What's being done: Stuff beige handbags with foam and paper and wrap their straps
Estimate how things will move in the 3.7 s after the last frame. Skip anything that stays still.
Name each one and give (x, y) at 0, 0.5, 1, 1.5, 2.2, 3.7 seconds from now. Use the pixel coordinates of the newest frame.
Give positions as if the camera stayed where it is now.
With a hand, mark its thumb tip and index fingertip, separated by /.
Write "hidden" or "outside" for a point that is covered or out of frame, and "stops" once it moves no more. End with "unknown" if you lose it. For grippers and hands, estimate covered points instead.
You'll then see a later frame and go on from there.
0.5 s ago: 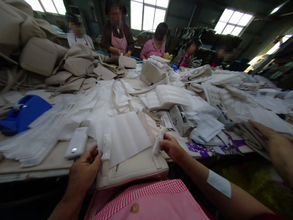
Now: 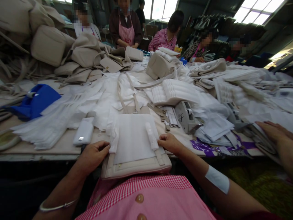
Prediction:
beige handbag with straps: (136, 150) (136, 154) (134, 151) (134, 151) (125, 152) (128, 154)
white foam sheet: (135, 138) (134, 146) (134, 140) (127, 141) (114, 145) (114, 145)
left hand: (113, 148)/(113, 148) (109, 157)/(107, 165) (129, 145)/(131, 136) (125, 125)/(126, 121) (130, 109)/(132, 106) (130, 121)/(127, 122)
right hand: (157, 143)/(161, 145) (161, 155)/(166, 156) (147, 138)/(144, 129) (142, 110)/(141, 109) (136, 103)/(136, 102) (135, 101)/(135, 99)

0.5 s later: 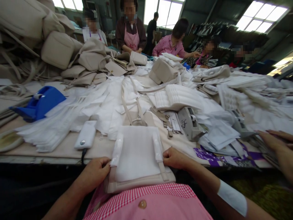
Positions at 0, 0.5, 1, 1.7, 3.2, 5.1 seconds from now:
beige handbag with straps: (138, 162) (138, 159) (138, 159) (129, 162) (131, 162) (97, 160)
white foam sheet: (137, 153) (138, 149) (131, 151) (118, 155) stops
left hand: (111, 163)/(108, 172) (131, 152)/(134, 142) (129, 131)/(129, 126) (134, 114)/(135, 111) (133, 126)/(130, 127) (124, 112)/(124, 113)
right hand: (164, 163)/(170, 164) (150, 145)/(147, 136) (146, 116)/(144, 114) (140, 108)/(139, 107) (139, 107)/(138, 104) (140, 93)/(141, 82)

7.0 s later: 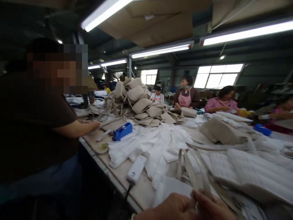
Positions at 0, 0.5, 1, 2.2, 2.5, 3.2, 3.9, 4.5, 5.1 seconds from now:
beige handbag with straps: (179, 199) outside (182, 216) outside outside outside outside outside outside
left hand: (199, 216)/outside (177, 183)/(177, 192) (192, 209)/(192, 213) (158, 178)/(157, 176) (155, 173)/(155, 176) (154, 173)/(154, 176) (179, 171)/(180, 182) (188, 190)/(182, 202) (157, 173)/(157, 173)
right hand: (193, 192)/(196, 200) (200, 167)/(199, 169) (196, 172)/(195, 170) (202, 212)/(201, 219) (205, 208)/(203, 216) (162, 155)/(163, 156) (174, 165)/(173, 164) (183, 169)/(178, 168) (193, 187)/(193, 191)

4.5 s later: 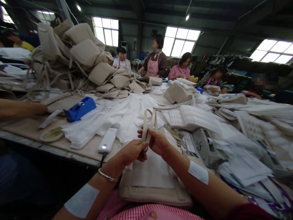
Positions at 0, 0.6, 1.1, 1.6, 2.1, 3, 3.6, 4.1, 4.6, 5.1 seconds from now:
beige handbag with straps: (153, 177) (150, 171) (150, 171) (149, 172) (149, 170) (144, 165) (139, 185) (137, 185) (139, 176) (142, 180)
thin white wrapping strip: hidden (131, 124) (131, 124) (129, 127) (129, 129) (128, 125) (105, 170) (122, 169) (128, 166) (129, 166)
left hand: (151, 143)/(147, 152) (127, 139)/(127, 139) (127, 134)/(127, 136) (125, 133)/(126, 134) (126, 129)/(126, 131) (126, 127)/(130, 132) (94, 145)/(99, 151) (121, 143)/(123, 143) (55, 131)/(53, 135) (79, 121)/(83, 126)
right hand: (148, 128)/(144, 129) (155, 139)/(156, 141) (155, 140)/(155, 142) (155, 140)/(155, 142) (152, 135)/(151, 138) (148, 131)/(145, 134) (144, 135)/(141, 137) (134, 142)/(132, 143) (145, 142)/(143, 143) (144, 140)/(141, 141)

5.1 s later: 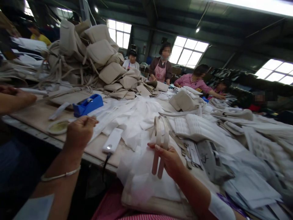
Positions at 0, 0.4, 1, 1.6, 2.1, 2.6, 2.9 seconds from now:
beige handbag with straps: (153, 188) (158, 194) (170, 188) (169, 190) (171, 188) stops
thin white wrapping strip: (140, 171) (145, 176) (151, 174) (150, 175) (146, 179) (147, 183) (147, 183)
left hand: (95, 118)/(96, 123) (158, 153)/(159, 157) (160, 156)/(155, 160) (162, 159)/(156, 153) (157, 157)/(153, 154) (161, 160)/(156, 161) (161, 161)/(156, 161)
right hand: (157, 146)/(152, 146) (159, 151)/(153, 150) (173, 147)/(168, 150) (165, 151)/(168, 154) (184, 146)/(176, 149) (182, 137)/(178, 139) (179, 136)/(176, 139)

